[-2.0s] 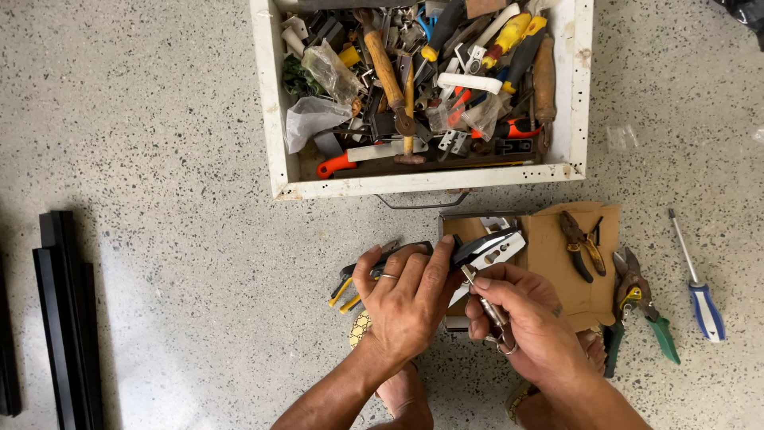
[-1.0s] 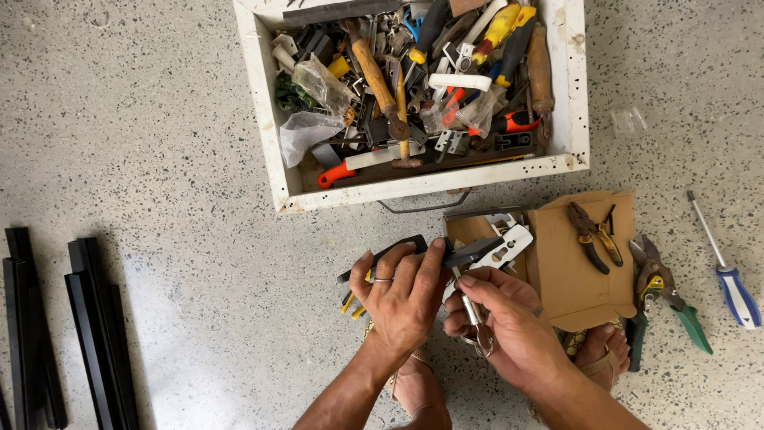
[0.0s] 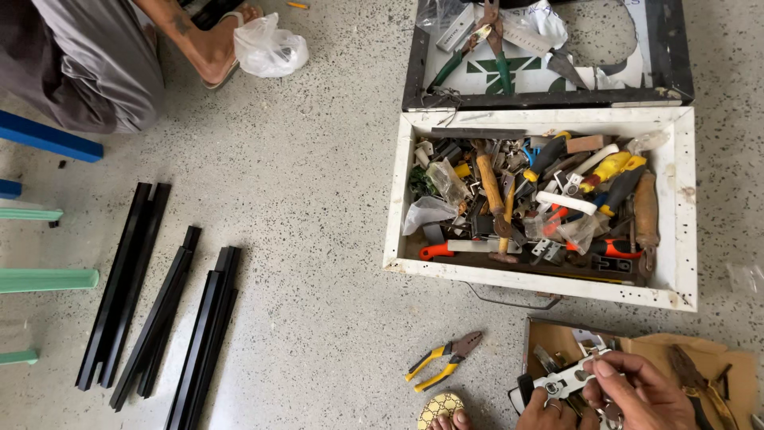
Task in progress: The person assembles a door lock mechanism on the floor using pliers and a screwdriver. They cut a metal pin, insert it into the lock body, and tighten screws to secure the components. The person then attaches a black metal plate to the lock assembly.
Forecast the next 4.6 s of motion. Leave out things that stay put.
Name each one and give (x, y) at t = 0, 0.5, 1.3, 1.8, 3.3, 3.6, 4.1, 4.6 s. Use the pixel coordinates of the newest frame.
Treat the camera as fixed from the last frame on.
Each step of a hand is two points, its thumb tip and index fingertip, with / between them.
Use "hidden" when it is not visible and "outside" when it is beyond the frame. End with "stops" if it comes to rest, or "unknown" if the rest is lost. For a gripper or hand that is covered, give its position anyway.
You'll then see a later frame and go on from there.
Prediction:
silver lock cylinder with keys: (611, 413) (593, 407) (550, 384) (557, 379) (639, 382) (604, 389) (625, 405) (569, 378)
left hand: (572, 422)/(568, 393) (570, 400)/(571, 396) (538, 377)/(537, 374) (535, 363)/(530, 361) (512, 295)/(509, 280) (519, 309)/(517, 295) (521, 323)/(521, 313) (551, 380)/(558, 363)
right hand: (605, 369)/(600, 366) (590, 372)/(586, 363) (549, 381)/(553, 377) (543, 377)/(548, 356) (642, 376)/(634, 371) (603, 388)/(598, 382) (660, 387)/(645, 379) (574, 380)/(567, 375)

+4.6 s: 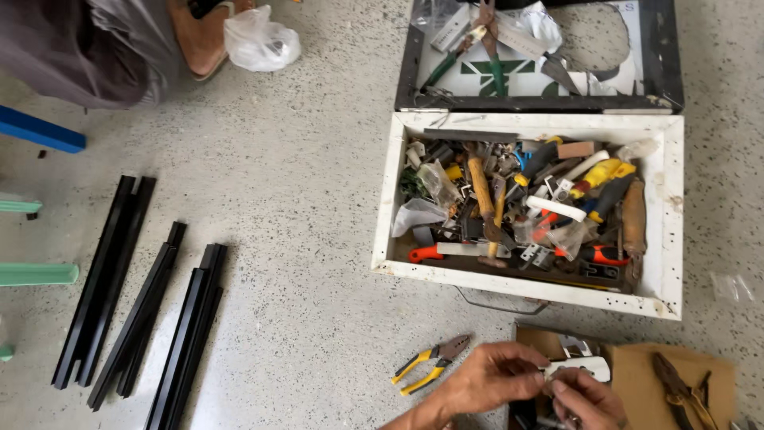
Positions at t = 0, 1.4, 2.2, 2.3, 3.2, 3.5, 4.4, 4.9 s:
silver lock cylinder with keys: (554, 382) (517, 387) (513, 407) (515, 407) (527, 400) (531, 407) hidden hidden
left hand: (536, 385)/(543, 368) (509, 379)/(503, 359) (503, 401)/(495, 380) (506, 402)/(499, 383) (516, 396)/(516, 384) (518, 402)/(510, 382) (504, 339)/(508, 328) unknown
right hand: (558, 383)/(552, 378) (520, 391)/(525, 379) (516, 414)/(519, 406) (517, 415)/(520, 406) (530, 410)/(533, 406) (532, 413)/(533, 406) unknown

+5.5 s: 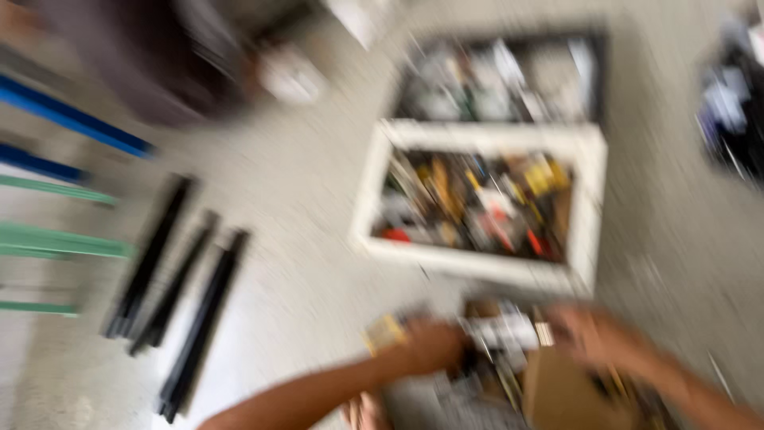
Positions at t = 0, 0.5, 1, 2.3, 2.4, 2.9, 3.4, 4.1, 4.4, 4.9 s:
black lever handle plate with round hole: (479, 383) (479, 383) (493, 378) (499, 388) (500, 390) (496, 391) (491, 389) (483, 386) stops
silver lock cylinder with keys: hidden (598, 415) (583, 419) (574, 405) (577, 407) (566, 399) (524, 376) (499, 316) (486, 317) (492, 316)
blue and white screwdriver: outside outside outside outside outside outside outside (694, 409) (644, 410) (650, 418)
left hand: (458, 347)/(465, 337) (449, 351)/(453, 343) (464, 410)/(474, 376) (464, 421)/(487, 376) (462, 425)/(489, 377) (459, 410)/(486, 382) (519, 384)/(528, 367) (494, 318)/(510, 311) stops
right hand: (552, 341)/(536, 321) (585, 426)/(584, 408) (574, 428)/(563, 399) (573, 420)/(564, 389) (575, 421)/(566, 392) (577, 420)/(567, 390) (598, 404)/(593, 387) (689, 423)/(661, 390) outside/(629, 399) outside/(626, 397)

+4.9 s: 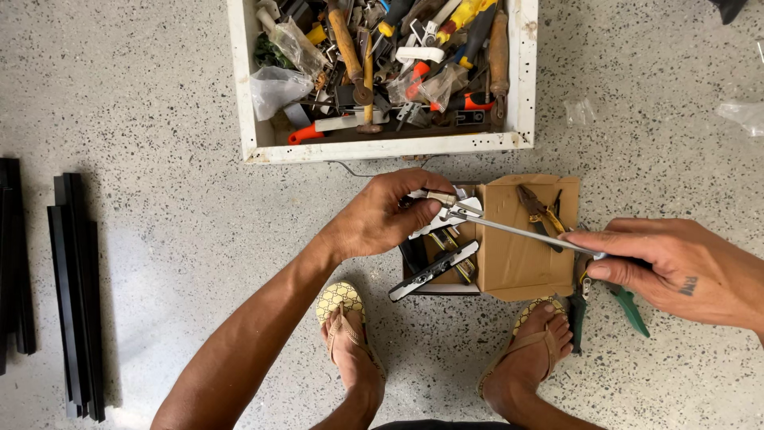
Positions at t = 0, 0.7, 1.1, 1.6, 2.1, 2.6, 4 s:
silver lock cylinder with keys: (437, 199) (440, 203) (450, 224) (450, 224) (455, 224) (455, 236) (476, 252)
blue and white screwdriver: (591, 252) (580, 233) (586, 231) (587, 229) (593, 232) (584, 250) (554, 278)
left hand: (441, 208)/(455, 192) (442, 204)/(448, 195) (447, 223)/(452, 217) (447, 220)/(451, 220) (456, 221)/(457, 221) (466, 247)/(461, 229) (488, 258)/(481, 247)
right hand: (589, 274)/(566, 238) (564, 258)/(574, 241) (565, 241)/(574, 232) (553, 239)/(552, 229) (536, 242)/(535, 225) (526, 258)/(531, 247) (507, 269)/(504, 257)

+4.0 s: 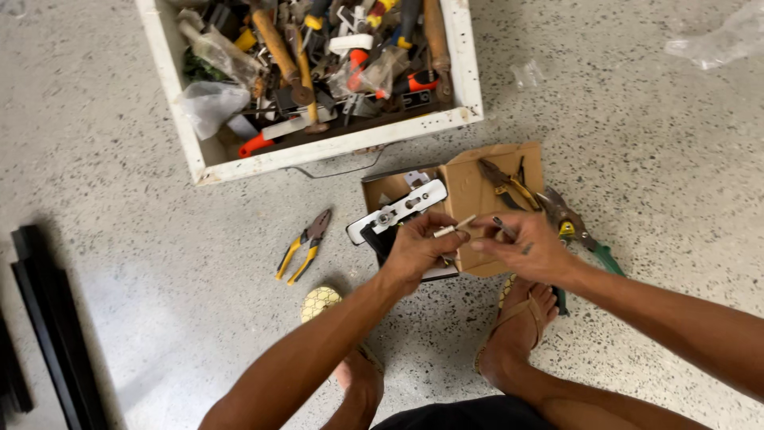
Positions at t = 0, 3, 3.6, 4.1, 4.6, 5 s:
silver lock cylinder with keys: (448, 232) hidden hidden (448, 214) (460, 231) (463, 233)
blue and white screwdriver: (525, 245) hidden hidden (574, 229) (581, 231) (567, 219)

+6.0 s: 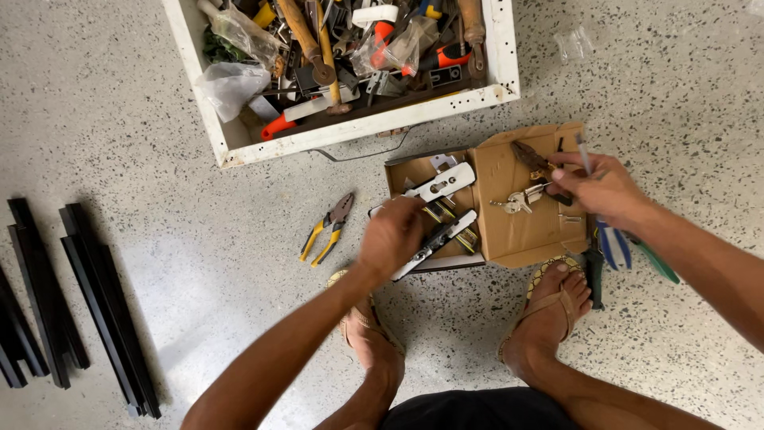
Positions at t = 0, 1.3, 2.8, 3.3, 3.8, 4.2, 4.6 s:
lever handle plate with silver back and keyhole: (425, 191) (418, 187) (499, 188) (463, 211) (458, 209) (460, 212) (469, 212)
silver lock cylinder with keys: (526, 197) (526, 197) (526, 197) (526, 197) (532, 196) (529, 192) (516, 178)
blue and white screwdriver: (599, 205) (681, 198) stops
left hand: (417, 218)/(422, 205) (392, 194)/(387, 193) (475, 226)/(459, 192) (467, 216)/(465, 197) (465, 214)/(467, 192) (469, 224)/(475, 190) (472, 223)/(470, 176)
right hand: (551, 170)/(545, 161) (556, 194)/(558, 179) (538, 154)/(526, 166) (545, 195)/(524, 171) (539, 209)/(529, 184) (530, 200)/(524, 159) (533, 173)/(516, 150)

